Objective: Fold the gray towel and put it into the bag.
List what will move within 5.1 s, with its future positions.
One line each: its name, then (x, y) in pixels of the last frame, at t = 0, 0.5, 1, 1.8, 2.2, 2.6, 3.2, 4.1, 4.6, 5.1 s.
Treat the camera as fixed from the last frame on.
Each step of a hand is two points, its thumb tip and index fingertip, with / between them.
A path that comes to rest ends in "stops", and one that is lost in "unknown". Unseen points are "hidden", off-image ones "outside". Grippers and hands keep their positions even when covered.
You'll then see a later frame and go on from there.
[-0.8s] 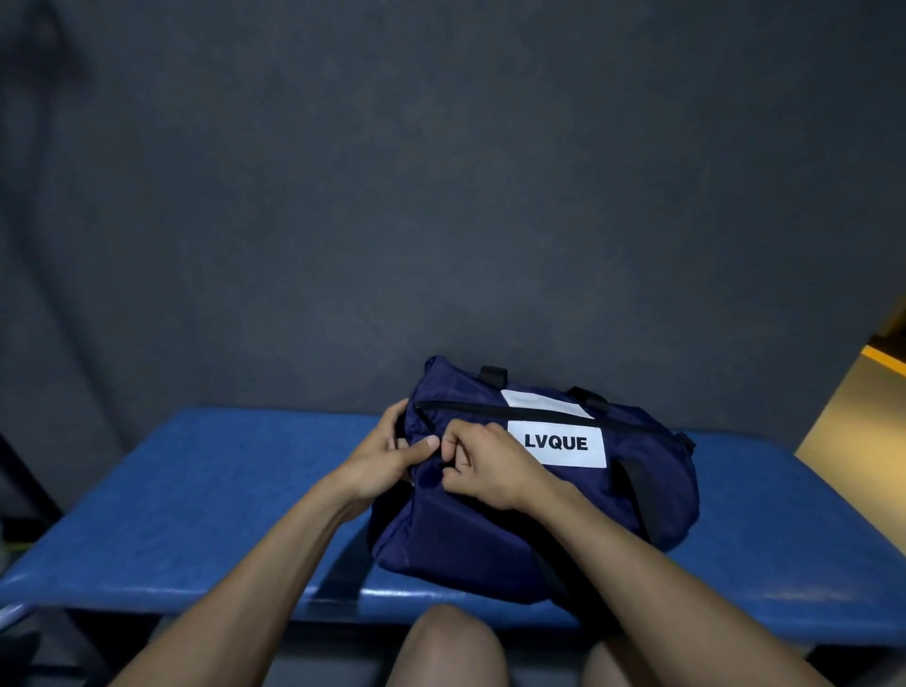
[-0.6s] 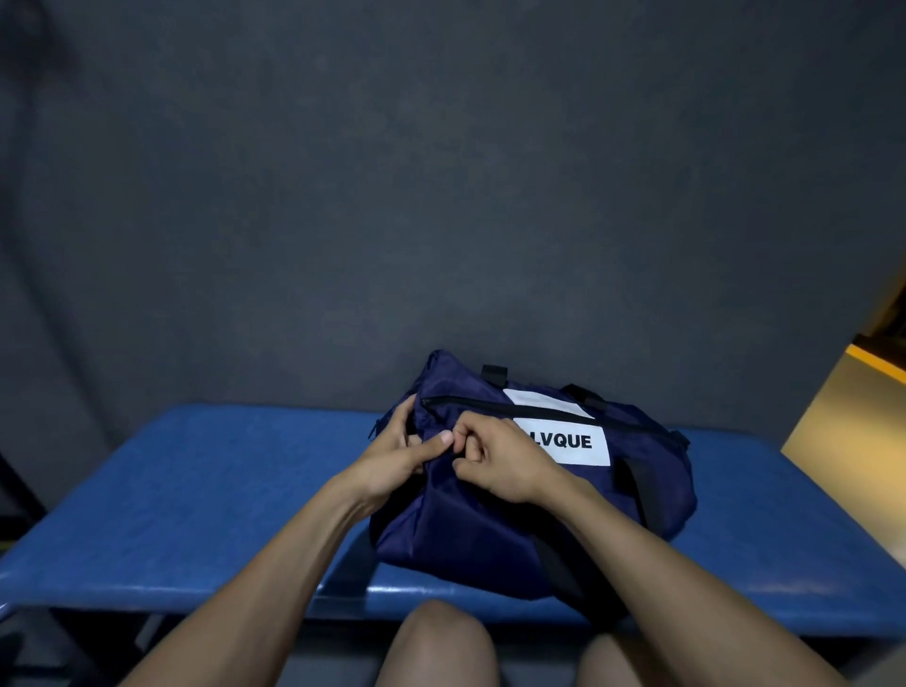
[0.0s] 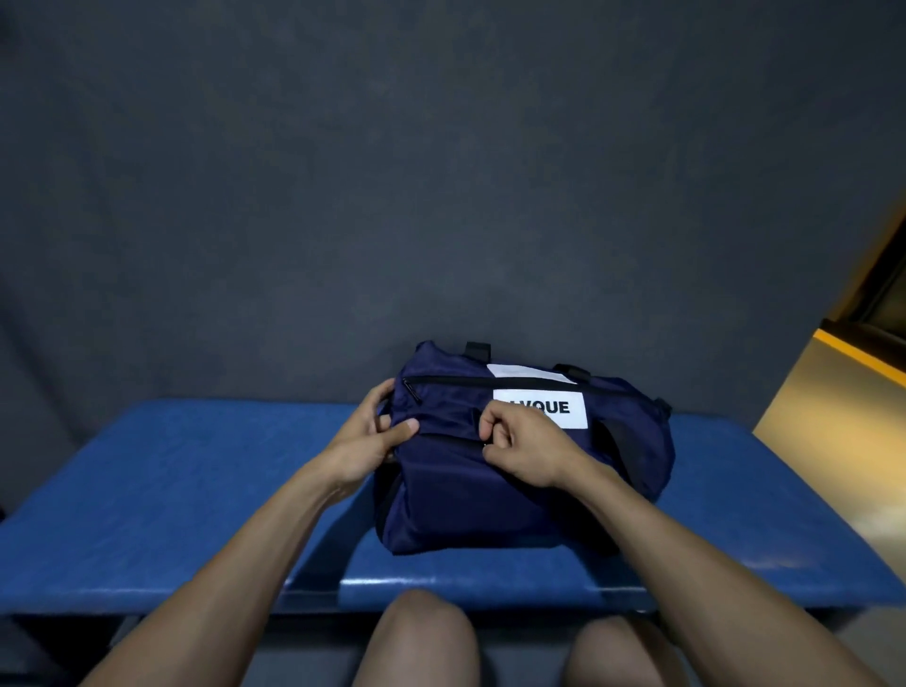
navy duffel bag with white label: (517, 450) (504, 453) (504, 451) (485, 453) (482, 458) (472, 457) (498, 456) (497, 460) (484, 465) (486, 479)
left hand: (417, 424)/(404, 381) (392, 415)/(382, 381) (611, 415)/(611, 405) (582, 383)/(568, 400) (590, 392)/(571, 407) (611, 418)/(599, 394) (641, 413)/(620, 398) (635, 502)/(594, 502) (603, 455)/(586, 466) (395, 394)/(372, 427)
right hand: (494, 451)/(490, 440) (535, 444)/(532, 434) (664, 449)/(651, 451) (621, 436)/(620, 425) (626, 413)/(608, 431) (620, 439)/(625, 445) (638, 507)/(645, 511) (654, 469)/(652, 468) (621, 423)/(621, 425) (584, 442)/(594, 430)

